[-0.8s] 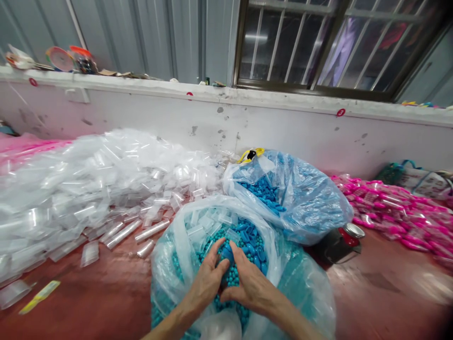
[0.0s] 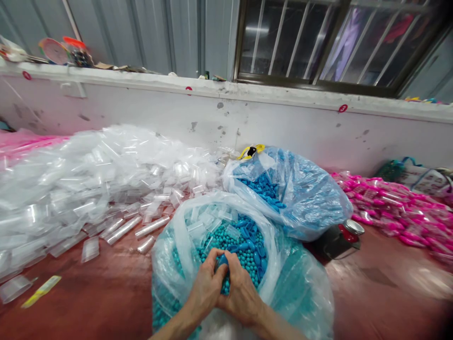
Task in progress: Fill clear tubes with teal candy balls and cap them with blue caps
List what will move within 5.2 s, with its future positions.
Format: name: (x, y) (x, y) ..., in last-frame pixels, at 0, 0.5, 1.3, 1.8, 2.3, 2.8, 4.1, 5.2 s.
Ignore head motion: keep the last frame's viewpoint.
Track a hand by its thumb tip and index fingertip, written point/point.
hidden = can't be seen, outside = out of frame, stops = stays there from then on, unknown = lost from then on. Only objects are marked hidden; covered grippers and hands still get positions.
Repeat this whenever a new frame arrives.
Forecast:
candy-filled tube with blue cap: (223, 267) (188, 272) (128, 281) stops
clear plastic tube: hidden hidden hidden hidden (227, 256) (223, 256) (232, 260) (237, 257)
right hand: (211, 295)/(218, 252) (238, 247)/(233, 243) (242, 265)/(237, 259) (241, 250)/(239, 245) (253, 259)/(242, 253) (252, 255)/(249, 258) (242, 248)/(233, 243) (250, 248)/(242, 242)

